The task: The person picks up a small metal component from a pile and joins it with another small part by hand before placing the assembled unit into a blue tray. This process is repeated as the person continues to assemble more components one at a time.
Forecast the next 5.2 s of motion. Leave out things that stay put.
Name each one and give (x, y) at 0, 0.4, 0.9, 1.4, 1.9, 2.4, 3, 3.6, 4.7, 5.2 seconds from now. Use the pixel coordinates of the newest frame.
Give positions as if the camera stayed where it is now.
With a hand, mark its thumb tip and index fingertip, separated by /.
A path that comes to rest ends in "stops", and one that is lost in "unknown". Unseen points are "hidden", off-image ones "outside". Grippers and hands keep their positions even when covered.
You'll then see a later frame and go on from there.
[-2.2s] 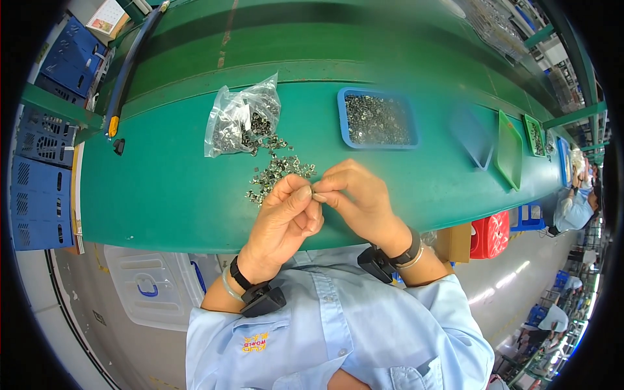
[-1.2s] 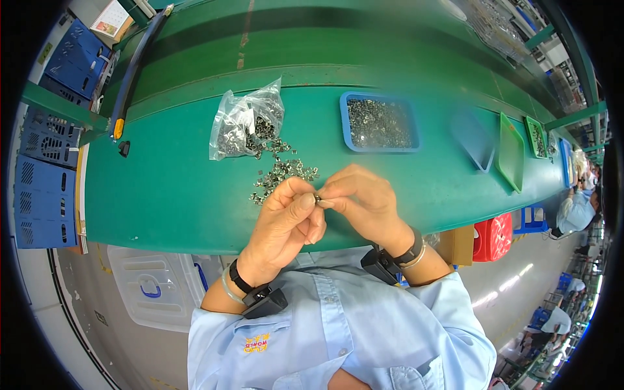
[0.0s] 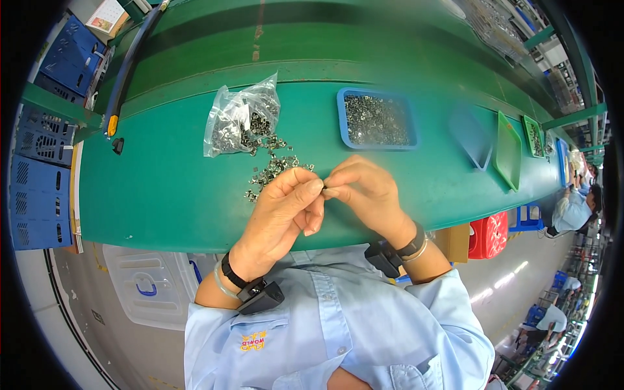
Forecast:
small metal clip: (324, 187) (360, 134) hidden hidden hidden hidden hidden hidden hidden hidden
left hand: (311, 179)/(319, 187) (251, 177)/(264, 175) (277, 182)/(288, 180) (306, 172)/(309, 172) (310, 175)/(313, 171) (303, 173)/(306, 172) (294, 173)/(297, 176) (294, 176)/(290, 170) (281, 211)/(284, 181) (286, 208)/(294, 176)
right hand: (330, 186)/(333, 182) (368, 136)/(363, 125) (325, 169)/(321, 160) (328, 176)/(326, 165) (323, 176)/(322, 165) (321, 176)/(324, 166) (319, 175)/(319, 163) (310, 174)/(312, 166) (326, 161)/(310, 152) (323, 166)/(309, 156)

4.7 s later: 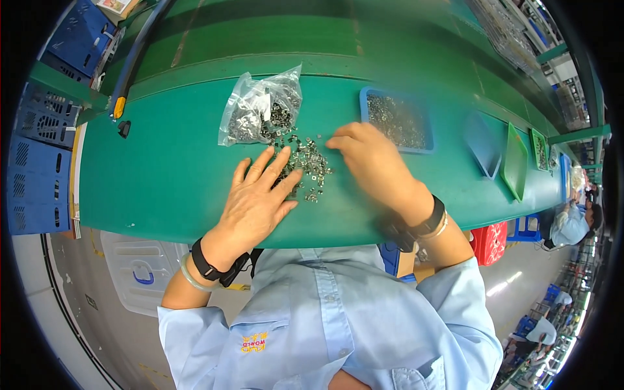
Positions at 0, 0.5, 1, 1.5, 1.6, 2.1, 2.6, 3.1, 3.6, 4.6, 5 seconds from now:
small metal clip: hidden hidden (316, 146) (315, 161) (316, 161) (315, 161) (307, 163) (299, 166) (306, 165) stops
left hand: (294, 206)/(300, 176) (300, 204)/(311, 171) (299, 193)/(307, 168) (308, 169)/(307, 158) (308, 168)/(308, 159) (306, 160)/(312, 164) (279, 156)/(283, 158) (291, 166)/(298, 166) (299, 169)/(302, 163) (293, 169)/(293, 162) (302, 171)/(301, 161)
right hand: (344, 158)/(329, 148) (340, 164)/(327, 152) (326, 148)/(325, 141) (325, 164)/(326, 155) (327, 165)/(327, 155) (328, 166)/(327, 158) (320, 158)/(318, 150) (311, 171)/(308, 161) (316, 172)/(317, 158) stops

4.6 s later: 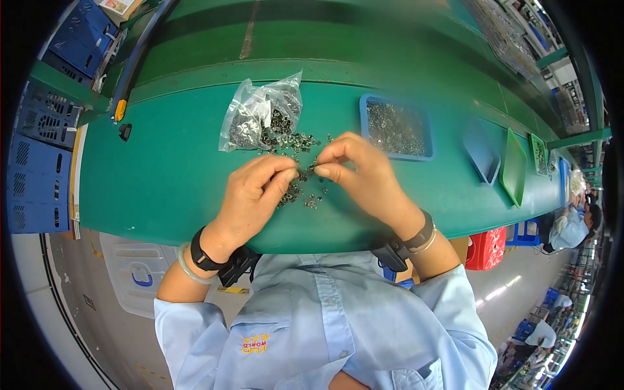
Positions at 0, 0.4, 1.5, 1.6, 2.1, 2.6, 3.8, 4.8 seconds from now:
small metal clip: (312, 169) (307, 170) (303, 175) (302, 176) (301, 176) hidden hidden hidden
left hand: (293, 176)/(293, 169) (302, 178)/(301, 168) (297, 182)/(291, 171) (298, 184)/(292, 174) (296, 183)/(291, 175) (280, 173)/(277, 157) (301, 223)/(314, 191) (325, 204)/(338, 204)
right hand: (318, 173)/(321, 163) (315, 174)/(317, 165) (312, 178)/(313, 170) (311, 182)/(311, 171) (310, 183)/(311, 172) (335, 156)/(337, 147) (362, 170)/(357, 160) (340, 215)/(343, 201)

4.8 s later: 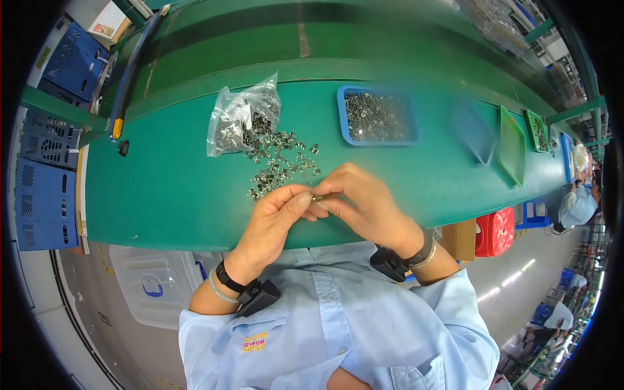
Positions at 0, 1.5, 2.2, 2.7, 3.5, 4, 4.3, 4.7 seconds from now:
small metal clip: (314, 198) (318, 195) (326, 198) (326, 200) (328, 202) stops
right hand: (321, 206)/(322, 192) (326, 199)/(326, 190) (334, 201)/(335, 193) (334, 203)/(335, 194) (334, 205)/(335, 197) stops

